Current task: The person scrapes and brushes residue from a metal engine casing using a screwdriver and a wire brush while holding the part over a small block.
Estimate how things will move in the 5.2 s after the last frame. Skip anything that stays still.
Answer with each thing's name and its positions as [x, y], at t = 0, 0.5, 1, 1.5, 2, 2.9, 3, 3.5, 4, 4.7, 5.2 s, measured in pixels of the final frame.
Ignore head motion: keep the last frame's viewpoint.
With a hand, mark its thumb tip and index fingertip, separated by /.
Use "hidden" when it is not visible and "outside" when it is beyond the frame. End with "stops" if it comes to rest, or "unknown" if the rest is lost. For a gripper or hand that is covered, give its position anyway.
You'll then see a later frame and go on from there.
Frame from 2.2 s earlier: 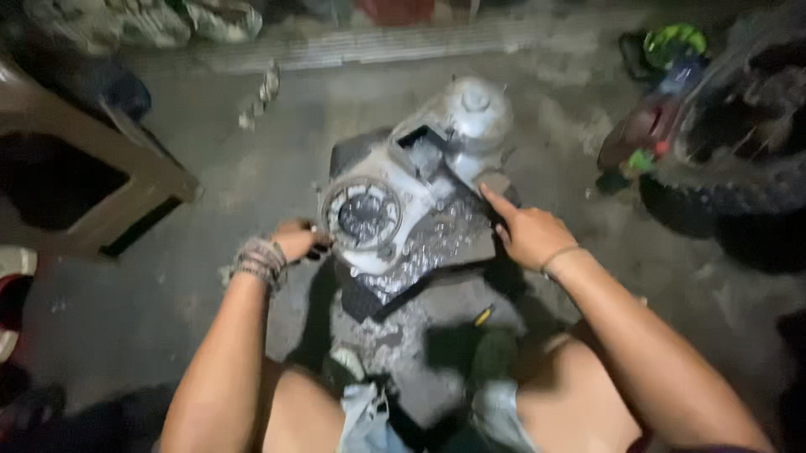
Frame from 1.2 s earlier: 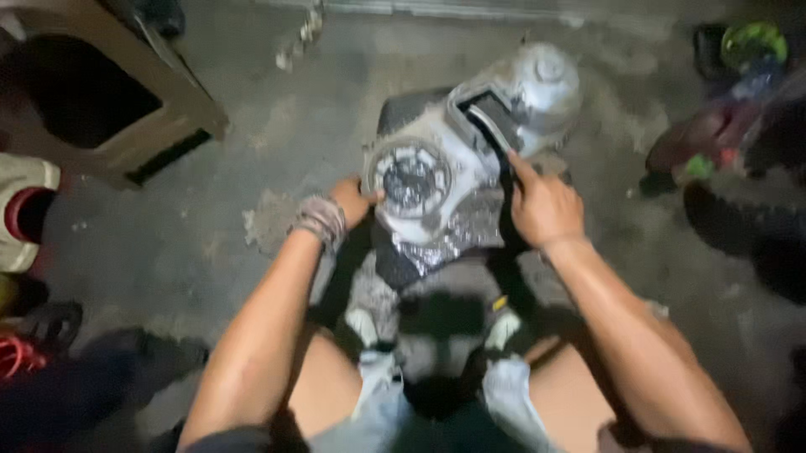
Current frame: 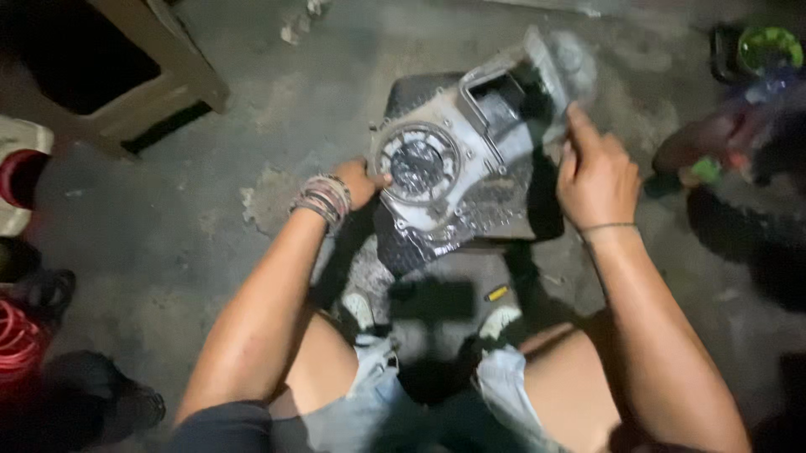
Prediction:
red-handled wire brush: [560, 94] [519, 128] [506, 137] [523, 129] [523, 130] [524, 132] [521, 129] [538, 135] [534, 145] [596, 110] [556, 98]
right hand: [573, 150]/[574, 111] [536, 169]/[532, 146] [520, 159]/[517, 142] [540, 161]/[537, 145] [534, 151]/[528, 143] [535, 152]/[536, 141] [533, 156]/[534, 147] [561, 153]/[557, 150] [565, 158]/[555, 157] [619, 134]/[611, 127] [560, 131]/[558, 118]

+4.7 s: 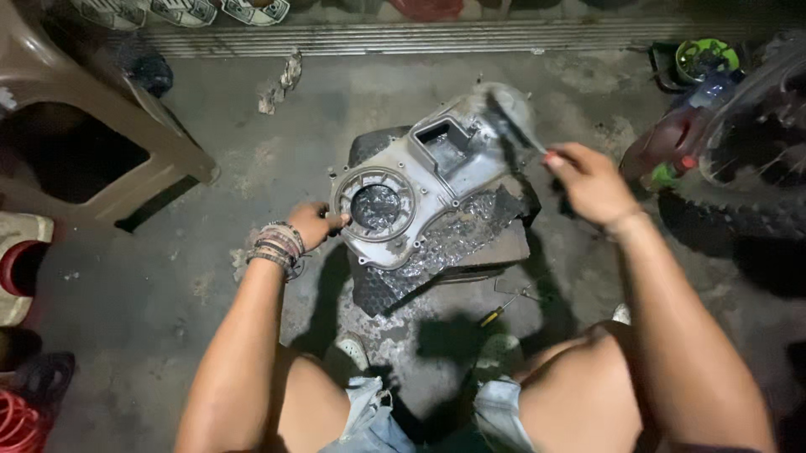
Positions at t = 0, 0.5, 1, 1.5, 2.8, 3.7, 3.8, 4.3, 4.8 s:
silver metal engine casing: [431, 172] [432, 173] [429, 165] [430, 168] [433, 166] [422, 164] [422, 162] [439, 140] [464, 81]
red-handled wire brush: [529, 140] [496, 133] [499, 167] [515, 197] [564, 181] [544, 178] [546, 173] [554, 166] [557, 190]
black plastic sheet: [435, 245] [435, 245] [435, 245] [435, 245] [435, 245] [441, 232] [441, 229] [435, 229] [451, 243]
left hand: [347, 215]/[328, 210] [352, 216]/[331, 208] [351, 215]/[330, 209] [355, 215]/[343, 210] [345, 186]/[329, 207] [333, 167]/[316, 194] [328, 169]/[316, 193] [352, 100]/[325, 127] outside/[328, 58]
right hand: [551, 158]/[546, 153] [503, 162]/[502, 150] [508, 200]/[512, 201] [533, 228]/[547, 221] [565, 207]/[551, 211] [521, 215]/[543, 196] [524, 213]/[542, 194] [518, 196]/[542, 188] [526, 226]/[549, 214]

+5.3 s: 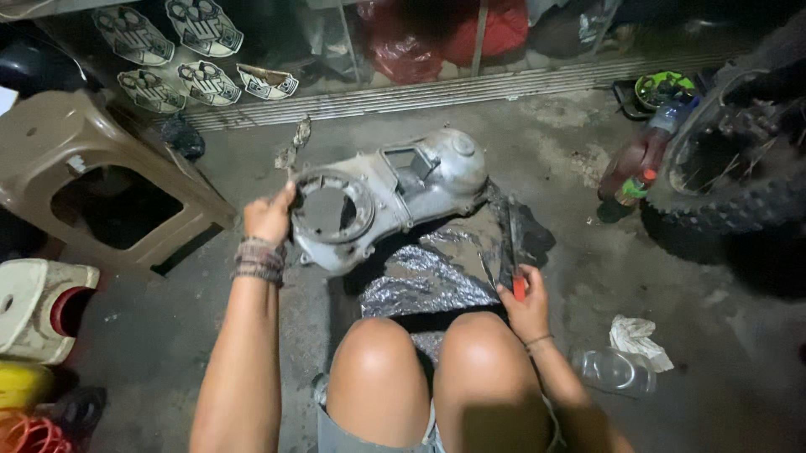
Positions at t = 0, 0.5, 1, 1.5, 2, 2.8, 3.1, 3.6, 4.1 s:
silver metal engine casing: [388, 195] [394, 225] [394, 227] [398, 227] [398, 229] [400, 218] [403, 213] [403, 209] [402, 205]
red-handled wire brush: [515, 254] [533, 262] [591, 238] [606, 164] [493, 182] [469, 140] [475, 137] [500, 132] [487, 127]
left hand: [295, 190]/[284, 211] [313, 244]/[315, 260] [308, 246]/[313, 266] [310, 236]/[302, 256] [307, 221]/[303, 244] [299, 203]/[300, 229] [300, 201]/[300, 223] [303, 197]/[295, 217] [303, 198]/[293, 215]
right hand: [501, 288]/[518, 267] [519, 292]/[534, 280] [575, 270]/[587, 265] [595, 203]/[603, 191] [516, 206]/[519, 192] [492, 134]/[527, 145] [488, 129]/[525, 143] [518, 126]/[546, 126] [506, 119]/[540, 122]

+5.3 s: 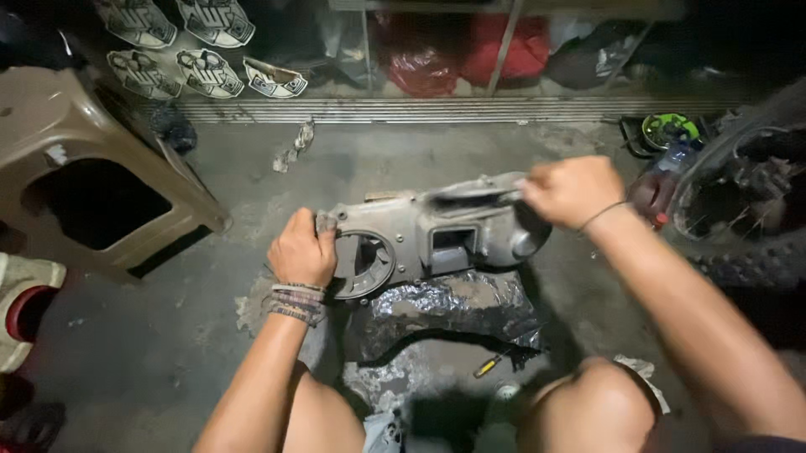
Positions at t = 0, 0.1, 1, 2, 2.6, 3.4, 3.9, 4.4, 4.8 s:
red-handled wire brush: [489, 196] [495, 184] [488, 187] [487, 183] [473, 184] [483, 169] [471, 169] [450, 173] [419, 227]
right hand: [522, 187]/[543, 191] [529, 176]/[551, 177] [515, 178]/[539, 180] [513, 172]/[556, 184] [504, 176]/[531, 179] [512, 135]/[549, 120] [495, 146]/[539, 115] [461, 136]/[496, 108] [420, 193]/[446, 166]

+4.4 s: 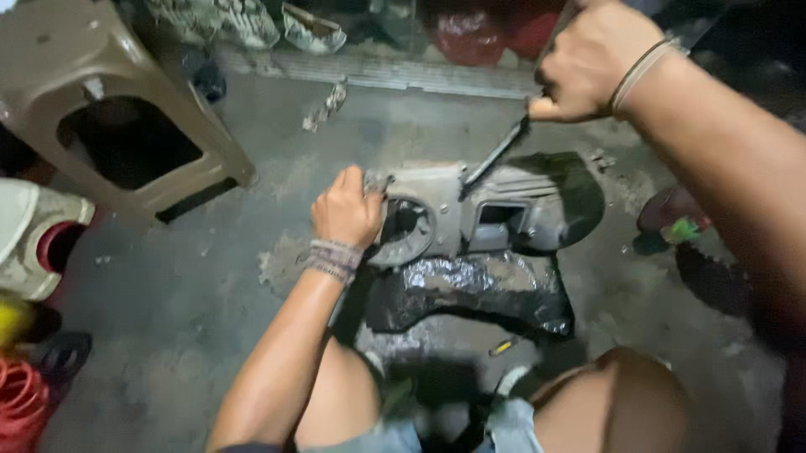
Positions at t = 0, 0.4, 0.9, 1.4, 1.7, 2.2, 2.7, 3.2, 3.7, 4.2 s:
red-handled wire brush: [506, 145] [465, 200] [482, 179] [525, 164] [532, 183] [592, 179] [539, 178] [527, 175] [609, 179] [540, 186]
right hand: [526, 104]/[568, 76] [472, 163]/[500, 138] [492, 125]/[537, 108] [559, 137]/[598, 135] [583, 171]/[591, 180] [642, 165]/[655, 180] [586, 160]/[598, 170] [576, 164]/[582, 161] [652, 168]/[664, 181] [583, 177]/[597, 186]

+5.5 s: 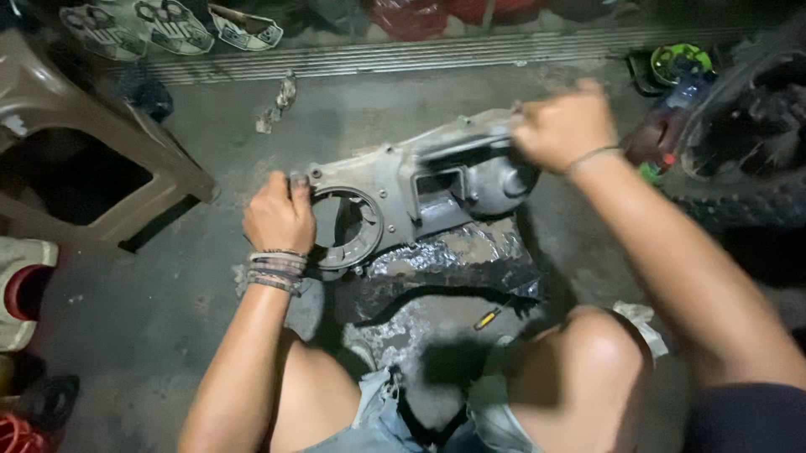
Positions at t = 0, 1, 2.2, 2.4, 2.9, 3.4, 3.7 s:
red-handled wire brush: [479, 142] [513, 140] [565, 129] [570, 130] [504, 131] [544, 141] [509, 144]
right hand: [517, 119]/[532, 126] [558, 123]/[579, 135] [596, 113]/[636, 139] [594, 115]/[634, 159] [535, 106]/[584, 120] [567, 123]/[626, 138] [535, 124]/[588, 143]

